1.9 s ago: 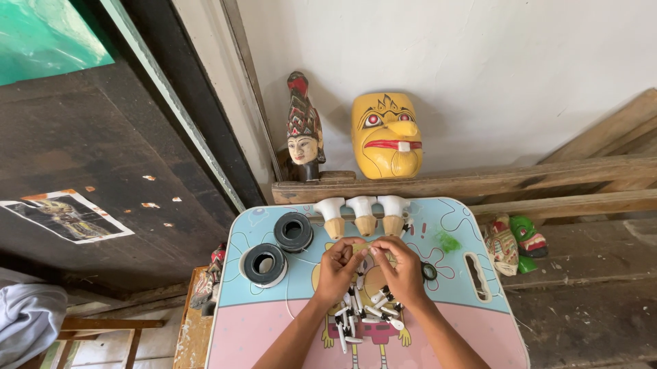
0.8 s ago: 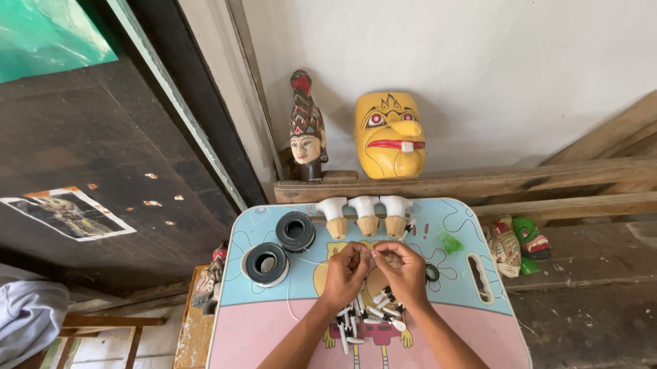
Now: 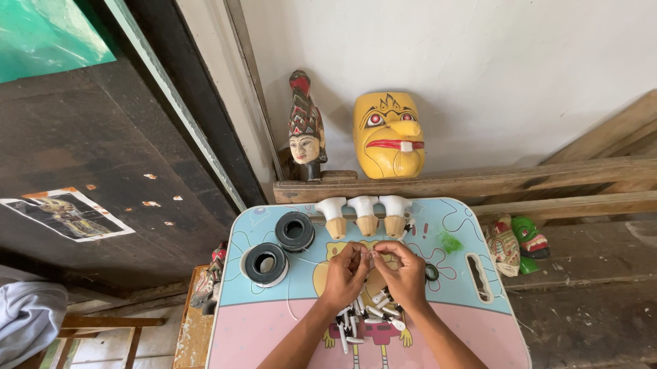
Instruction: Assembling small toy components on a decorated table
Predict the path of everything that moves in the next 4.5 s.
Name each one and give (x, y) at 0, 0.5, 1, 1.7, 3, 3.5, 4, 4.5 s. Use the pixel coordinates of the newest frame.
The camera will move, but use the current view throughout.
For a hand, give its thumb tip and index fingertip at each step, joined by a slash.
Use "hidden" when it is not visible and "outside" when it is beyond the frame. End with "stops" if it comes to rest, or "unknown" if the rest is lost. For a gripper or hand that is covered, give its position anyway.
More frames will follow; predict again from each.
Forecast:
left hand: (369, 255)/(368, 259) (368, 253)/(368, 259) (365, 252)/(367, 253) (368, 253)/(370, 253) (367, 253)/(368, 254) (363, 249)/(365, 249) (360, 247)/(362, 250) (355, 245)/(358, 250)

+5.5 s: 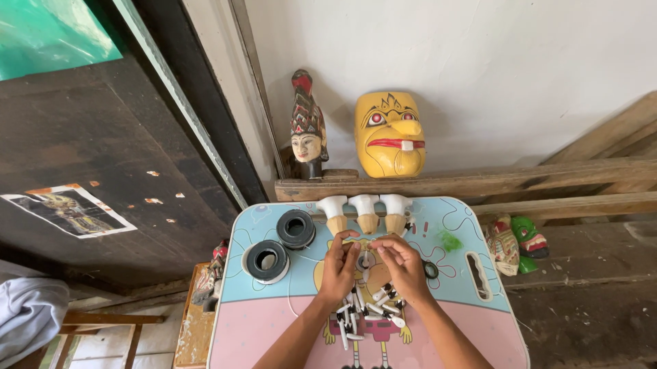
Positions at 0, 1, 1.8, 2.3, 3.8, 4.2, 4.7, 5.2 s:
white puppet upper-arm stick with black band: (366, 260) (378, 245) hidden hidden hidden hidden hidden hidden
thin white string: (359, 241) (358, 239) (376, 238) (357, 240) (366, 248) (364, 248) (351, 257) (352, 256)
left hand: (357, 243)/(360, 237) (351, 242)/(355, 241) (362, 248)/(366, 249) (337, 240)/(344, 245) (363, 244)/(363, 250) (366, 246)/(365, 254) (342, 239)/(357, 245) (338, 236)/(349, 238)
right hand: (379, 248)/(371, 248) (375, 250)/(383, 229) (403, 237)/(397, 225) (380, 246)/(375, 241) (368, 250)/(369, 243) (370, 250)/(367, 250) (355, 274)/(357, 276) (363, 268)/(361, 271)

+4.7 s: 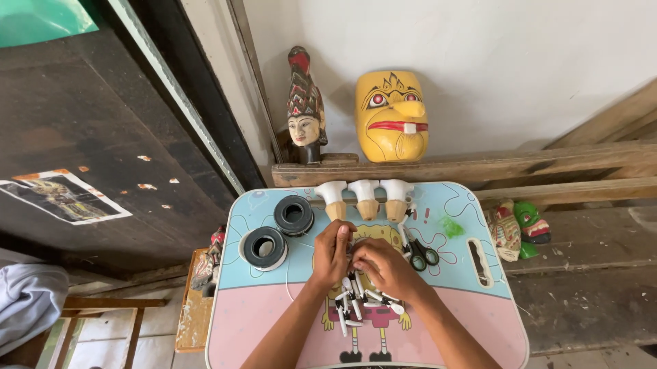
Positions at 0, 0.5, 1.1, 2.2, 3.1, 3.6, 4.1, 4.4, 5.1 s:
white puppet forearm with hand and black cuff: (354, 281) (354, 281) (354, 249) (347, 221) (346, 224) (348, 226) (352, 227) (352, 227) (348, 223)
thin white string: (350, 244) (351, 243) (365, 238) (374, 229) (369, 238) (369, 238) (369, 239) (369, 240) (363, 242)
left hand: (341, 225)/(356, 232) (336, 223)/(348, 225) (361, 242)/(350, 248) (355, 229)/(355, 223) (356, 228)/(350, 226) (359, 231)/(353, 228) (362, 233)/(356, 230) (363, 233)/(356, 231) (357, 229)/(353, 227)
right hand: (354, 261)/(356, 264) (362, 255)/(360, 258) (376, 236)/(374, 234) (385, 233)/(383, 231) (373, 239)/(373, 236) (373, 242)/(372, 241) (372, 241)/(374, 241) (373, 241)/(374, 241) (370, 243)/(366, 243)

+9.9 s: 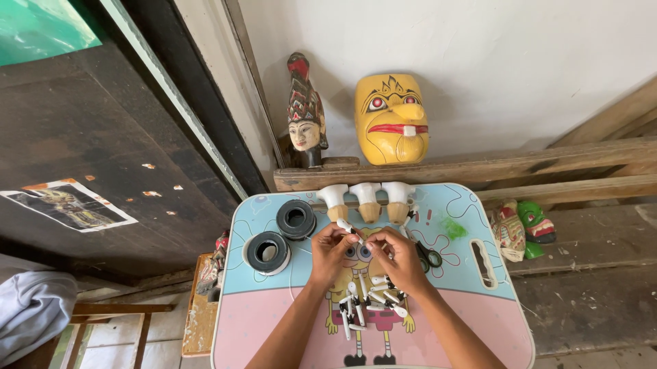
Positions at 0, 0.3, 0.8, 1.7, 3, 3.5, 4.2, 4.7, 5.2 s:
white puppet forearm with hand and black cuff: (350, 229) (349, 229) (350, 229) (350, 228) (369, 219) (368, 220) (378, 214) (386, 209) (372, 216)
thin white string: (364, 243) (364, 243) (364, 243) (363, 240) (369, 237) (369, 237) (357, 228) (377, 237) (368, 234)
left hand: (362, 235)/(357, 233) (361, 235)/(355, 235) (363, 234)/(357, 234) (365, 234)/(358, 232) (374, 240)/(376, 226) (367, 237)/(373, 234) (340, 225)/(345, 225) (369, 243)/(378, 239) (362, 233)/(369, 232)
right hand: (369, 243)/(366, 244) (369, 242)/(366, 242) (369, 243)/(366, 243) (369, 243)/(365, 241) (374, 238)/(370, 232) (373, 239)/(370, 233) (384, 231)/(381, 228) (388, 230)/(383, 229) (381, 235)/(382, 222)

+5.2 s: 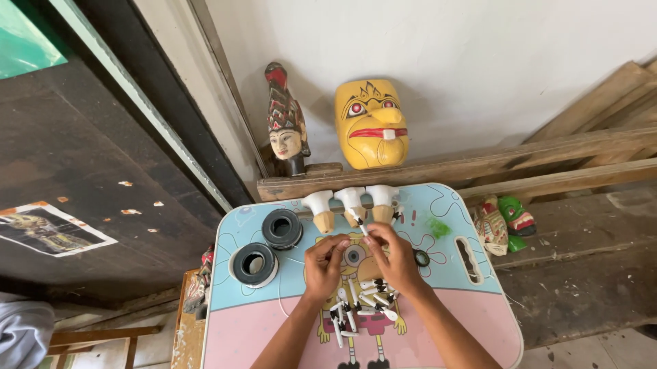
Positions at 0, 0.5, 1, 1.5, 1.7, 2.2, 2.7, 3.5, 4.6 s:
white puppet upper-arm stick with black band: hidden hidden hidden hidden hidden hidden (369, 259) (350, 265) (351, 287)
white puppet forearm with hand and black cuff: (358, 220) (355, 224) (349, 228) (347, 232) stops
left hand: (348, 239)/(355, 238) (349, 241)/(356, 242) (354, 243)/(358, 244) (350, 242)/(354, 248) (348, 242)/(352, 249) (348, 242)/(352, 248) (344, 240)/(342, 224) (352, 242)/(359, 262) (356, 249)/(358, 259)
right hand: (368, 239)/(368, 226) (360, 245)/(355, 241) (360, 248)/(356, 246) (357, 253)/(358, 251) (358, 251)/(357, 249) (356, 251)/(353, 235) (360, 241)/(353, 237) (359, 248)/(351, 244) (361, 251)/(360, 254)

